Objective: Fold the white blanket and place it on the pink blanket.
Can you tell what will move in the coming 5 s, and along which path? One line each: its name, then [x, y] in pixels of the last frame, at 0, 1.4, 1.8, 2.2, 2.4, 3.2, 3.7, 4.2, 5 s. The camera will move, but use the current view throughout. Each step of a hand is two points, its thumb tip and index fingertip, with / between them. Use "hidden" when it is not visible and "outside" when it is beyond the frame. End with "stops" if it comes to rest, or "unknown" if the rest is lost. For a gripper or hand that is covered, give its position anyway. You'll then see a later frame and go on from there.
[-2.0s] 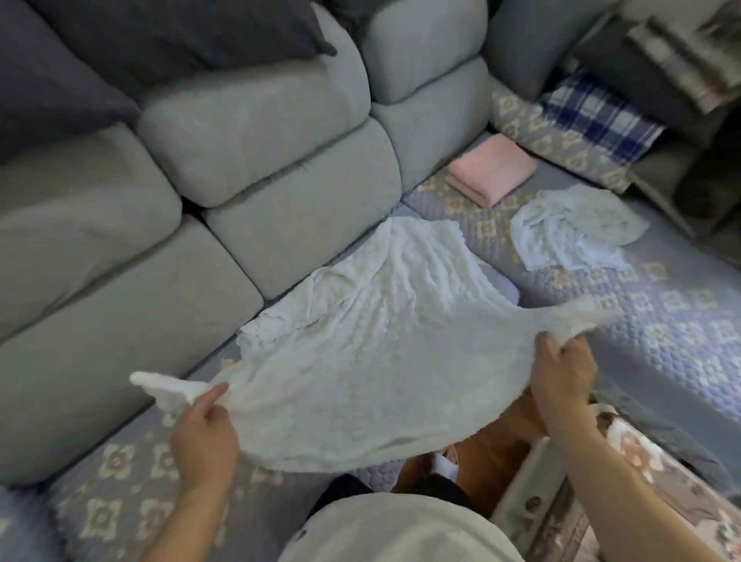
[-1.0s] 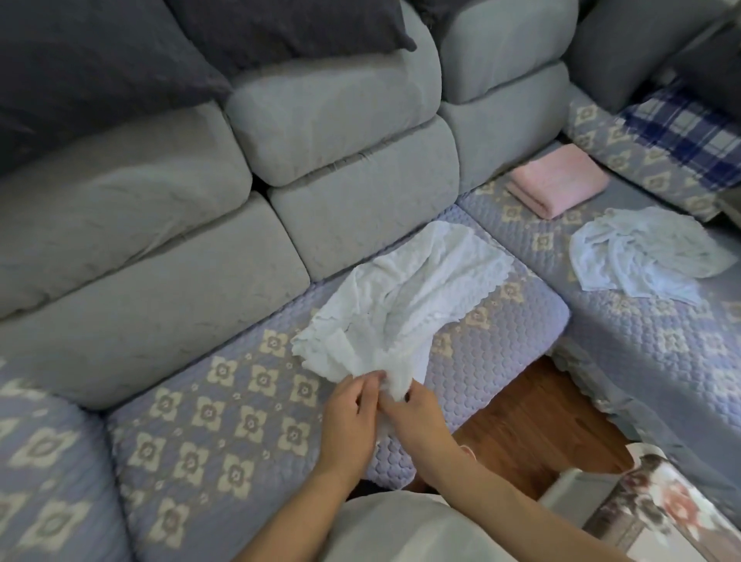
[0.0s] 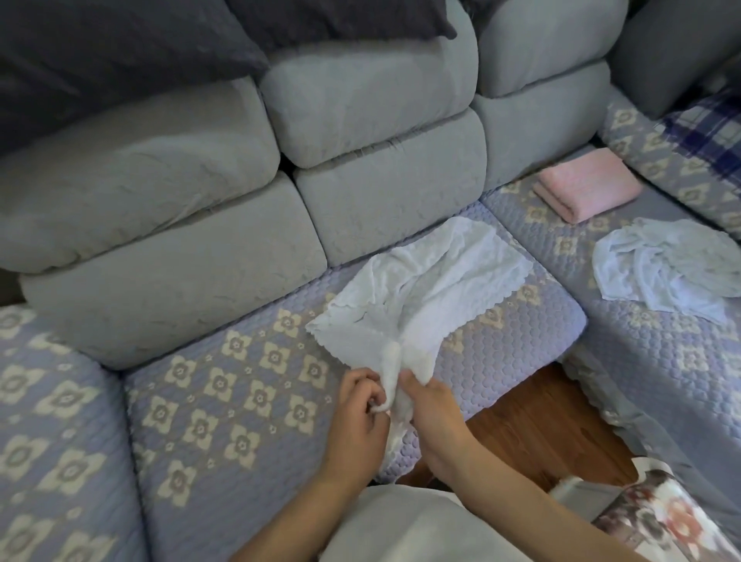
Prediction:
left hand: [371, 417]/[377, 410] [379, 378]/[380, 376] [384, 390]/[370, 368] [354, 389]/[354, 373] [367, 391]/[385, 378] [366, 375]/[374, 365] [382, 367]/[381, 371] [391, 374]/[382, 368] [371, 365]/[388, 372]
right hand: [402, 370]/[389, 382] [401, 381]/[381, 388] [397, 379]/[379, 386] [398, 377]/[378, 381] [400, 376]/[379, 386] [377, 373]/[375, 390] [390, 365]/[403, 381] [397, 376]/[383, 374] [398, 378]/[387, 361]

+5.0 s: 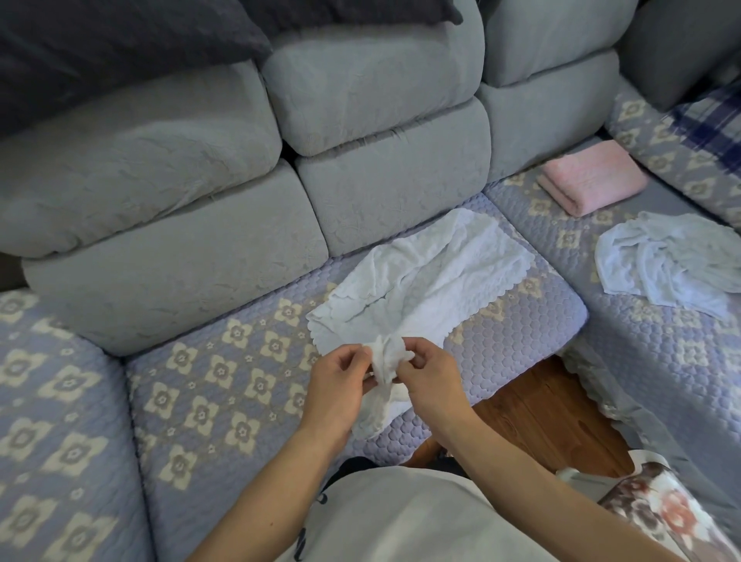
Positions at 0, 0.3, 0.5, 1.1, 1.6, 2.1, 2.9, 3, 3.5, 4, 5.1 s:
white embossed blanket with scalloped edges: [408, 299] [409, 298] [410, 296] [413, 295] [410, 294] [430, 285] [489, 272] [510, 248] [585, 178] [503, 183] [559, 348]
left hand: [370, 352]/[387, 358] [378, 348]/[391, 362] [379, 342]/[388, 359] [386, 342]/[398, 346] [377, 339]/[382, 348] [405, 297]/[401, 290] [577, 109]/[615, 79] [612, 23]/outside outside outside [564, 344]/[567, 345]
right hand: [397, 365]/[386, 348] [392, 352]/[387, 345] [398, 351]/[390, 343] [391, 352]/[388, 338] [398, 343]/[392, 340] [428, 337]/[396, 304] [528, 219]/[528, 212] [569, 191]/[567, 172] [678, 84]/outside [584, 220]/[581, 236] [555, 320]/[527, 330]

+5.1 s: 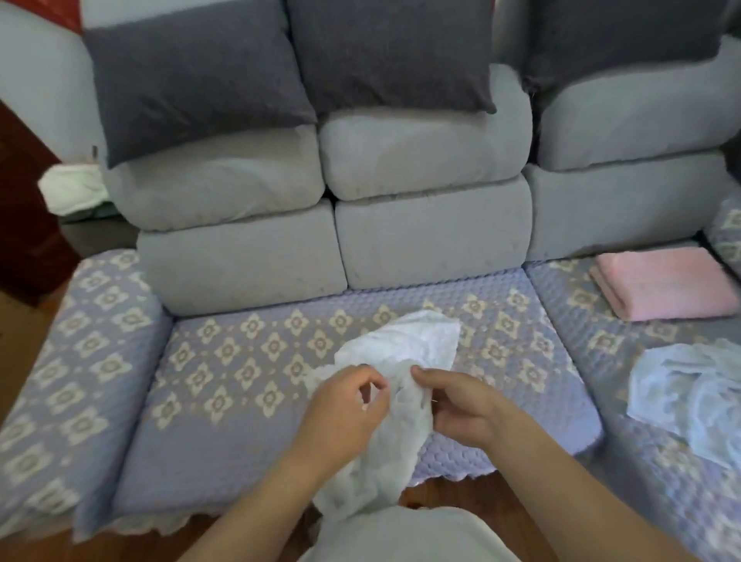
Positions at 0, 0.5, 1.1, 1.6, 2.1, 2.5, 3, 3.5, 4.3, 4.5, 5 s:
white embossed blanket with scalloped edges: [394, 400] [395, 386] [393, 395] [390, 383] [393, 388] [383, 414] [385, 434] [380, 428] [370, 210] [384, 116] [379, 141]
left hand: [385, 393]/[385, 393] [413, 408]/[406, 419] [375, 412]/[376, 415] [387, 392]/[390, 421] [285, 397]/[287, 390] [293, 465]/[287, 472] outside [282, 540]/[280, 538] outside outside outside
right hand: [408, 376]/[393, 380] [426, 401]/[412, 373] [430, 377]/[415, 361] [406, 398]/[396, 385] [533, 377]/[515, 375] [538, 406]/[543, 421] [569, 480]/[567, 471] [538, 452]/[539, 458] outside outside outside

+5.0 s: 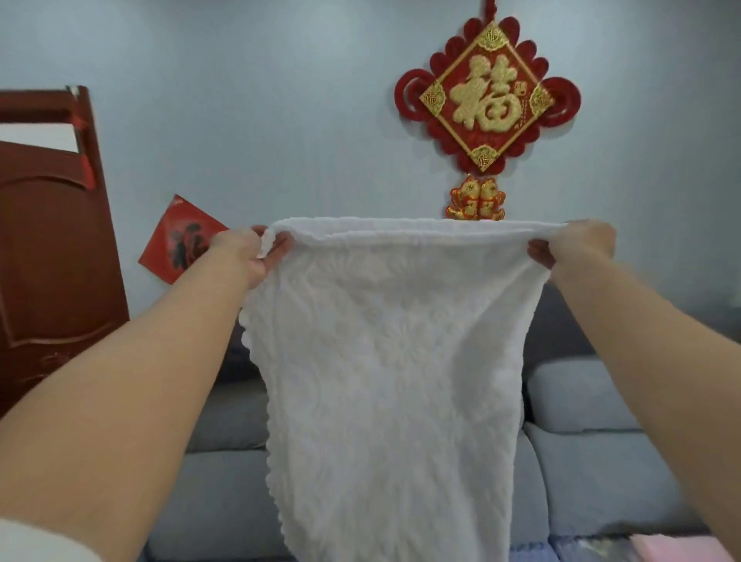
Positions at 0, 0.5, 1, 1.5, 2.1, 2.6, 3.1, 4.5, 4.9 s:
white embossed blanket with scalloped edges: [394, 400] [501, 460] [651, 434] outside outside outside outside outside outside
left hand: [256, 244]/[263, 230] [381, 307]/[392, 296] [458, 279]/[466, 266] [322, 482]/[327, 477] [194, 539]/[208, 542] outside outside outside outside
right hand: [561, 238]/[565, 224] [699, 311]/[694, 299] outside outside outside outside outside outside outside

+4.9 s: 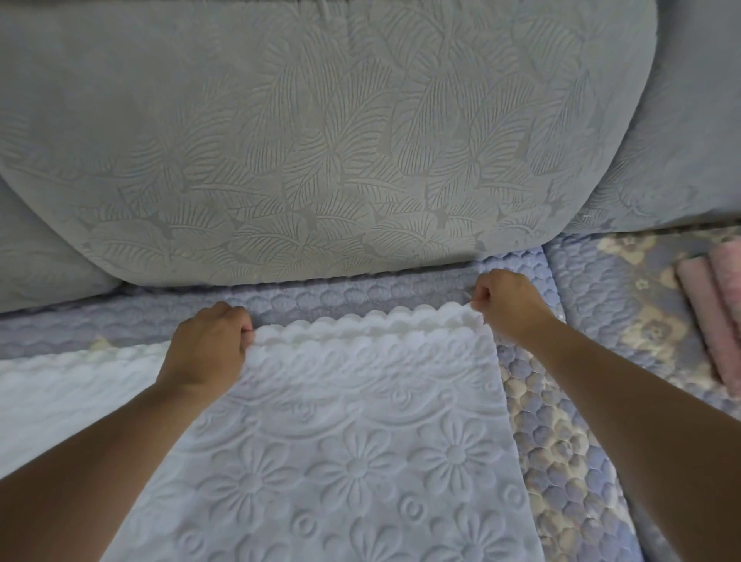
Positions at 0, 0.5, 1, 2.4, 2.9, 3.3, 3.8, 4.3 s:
left hand: [236, 341]/[242, 344] [253, 339]/[243, 340] [262, 328]/[255, 334] [324, 359]/[324, 339] [324, 363]/[324, 342] [324, 359]/[325, 341] [325, 350]/[326, 328] [312, 344]/[307, 343]
right hand: [482, 300]/[482, 308] [409, 327]/[407, 309] [415, 308]/[423, 312] [471, 302]/[466, 299] [481, 328]/[473, 322] [474, 308]/[460, 305] [457, 308]/[464, 301] [474, 344]/[487, 331]

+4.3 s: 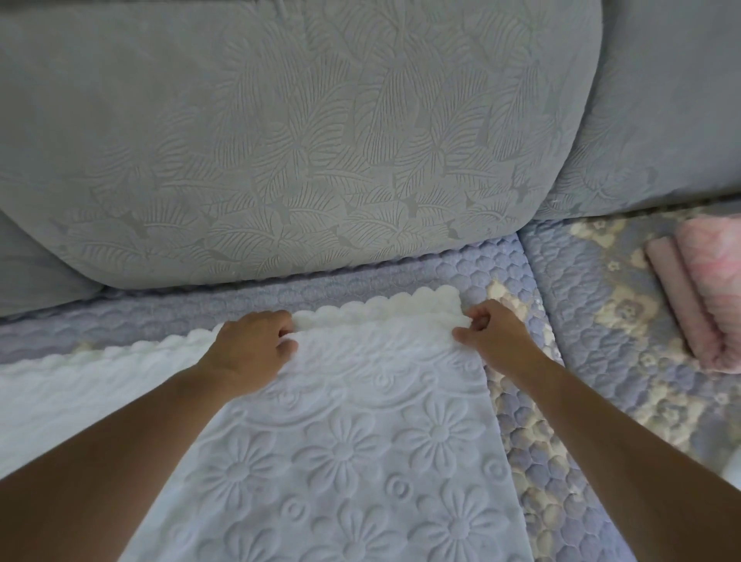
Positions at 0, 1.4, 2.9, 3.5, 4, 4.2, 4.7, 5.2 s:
white embossed blanket with scalloped edges: [289, 452] [204, 475] outside outside outside outside outside outside
left hand: [294, 338]/[288, 337] [206, 337]/[196, 331] outside outside outside outside outside outside
right hand: [453, 330]/[465, 317] [342, 331]/[338, 306] outside outside outside outside outside [306, 333]/[281, 321]

